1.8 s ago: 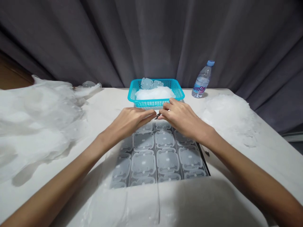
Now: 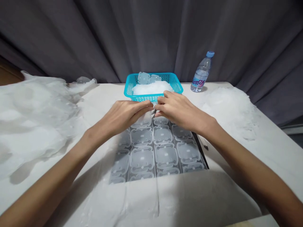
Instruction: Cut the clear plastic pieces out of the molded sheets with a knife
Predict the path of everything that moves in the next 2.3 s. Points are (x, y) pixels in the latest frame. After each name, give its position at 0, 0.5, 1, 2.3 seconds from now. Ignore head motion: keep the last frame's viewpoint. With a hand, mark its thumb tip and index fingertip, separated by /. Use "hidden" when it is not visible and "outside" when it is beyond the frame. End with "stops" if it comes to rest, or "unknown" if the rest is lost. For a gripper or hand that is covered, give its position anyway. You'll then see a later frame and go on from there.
red-handled thread snips: (155, 112) (154, 114) (155, 114) (154, 120)
right hand: (156, 115)/(158, 112) (155, 114)/(161, 114) (157, 116)/(158, 114) (156, 122)/(158, 122)

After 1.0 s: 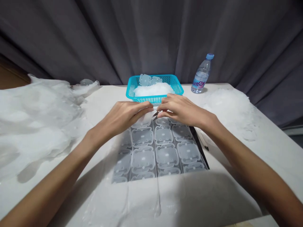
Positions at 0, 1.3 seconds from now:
right hand: (158, 117)/(159, 115) (157, 123)/(159, 123)

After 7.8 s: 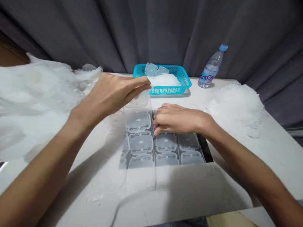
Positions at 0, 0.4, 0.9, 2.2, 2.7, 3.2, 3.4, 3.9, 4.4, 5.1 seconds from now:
red-handled thread snips: (155, 133) (158, 133) (156, 137) (156, 143) (161, 140) (156, 151) (156, 152) (155, 151) (160, 150) (156, 157)
left hand: (141, 87)/(150, 92) (144, 86)/(142, 87) (146, 85)/(143, 87) (145, 83)/(140, 84) (145, 83)/(140, 83) (145, 83)/(139, 82) (144, 82)/(141, 82) (143, 82)/(143, 80) (142, 79)/(135, 78) (143, 79)/(138, 78)
right hand: (157, 132)/(160, 133) (159, 132)/(164, 132) (156, 136)/(161, 136) (157, 142)/(160, 142) (163, 139)/(167, 139) (156, 150)/(163, 147) (157, 148)/(163, 147) (157, 148)/(161, 146) (161, 149)/(167, 145) (157, 154)/(162, 149)

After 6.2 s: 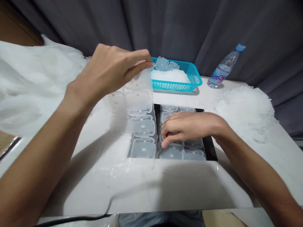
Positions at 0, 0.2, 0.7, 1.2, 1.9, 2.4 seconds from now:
red-handled thread snips: (160, 149) (158, 150) (157, 156) (154, 161) (150, 163) (150, 161)
clear molded plastic sheet: (131, 125) (131, 125) (130, 124) (127, 124) (125, 123) (124, 120)
left hand: (151, 65)/(147, 65) (151, 64)/(148, 64) (150, 64)/(146, 63) (149, 64)/(147, 63) (147, 55)/(146, 56) (144, 53)/(141, 54)
right hand: (162, 148)/(168, 145) (159, 148)/(167, 144) (157, 151)/(164, 153) (155, 160)/(162, 155) (151, 162)/(157, 156) (150, 158)/(157, 155)

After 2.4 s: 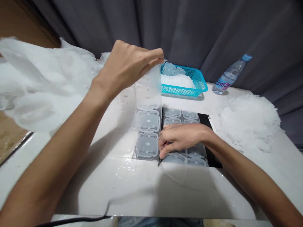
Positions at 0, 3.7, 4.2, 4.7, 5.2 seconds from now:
red-handled thread snips: (160, 161) (198, 105) stops
clear molded plastic sheet: (136, 120) (88, 115) (83, 108) (77, 100) (77, 100)
clear molded plastic sheet: (186, 156) (186, 156) (186, 156) (179, 143) (167, 119)
right hand: (160, 159)/(165, 157) (135, 102)/(126, 100) (167, 113)/(170, 104) (167, 111)/(164, 102) (187, 95)/(186, 87)

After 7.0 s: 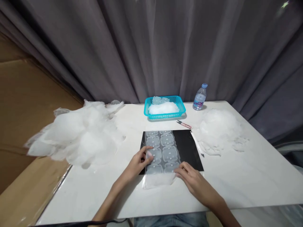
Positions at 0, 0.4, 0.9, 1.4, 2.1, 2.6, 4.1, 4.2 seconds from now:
clear molded plastic sheet: (161, 156) (161, 161) (167, 164) stops
white craft knife: (197, 144) (197, 144) (197, 144) (198, 142) (196, 144) (189, 136) (181, 149) (180, 149)
left hand: (153, 155)/(152, 149) (153, 152)/(151, 141) (169, 143)/(167, 134) (174, 147)/(175, 137) stops
right hand: (179, 174)/(174, 175) (179, 180)/(174, 183) (189, 155)/(189, 154) (194, 138)/(193, 137) (193, 139)/(199, 144) (185, 136)/(188, 136) (174, 145)/(171, 145) (174, 145)/(171, 145)

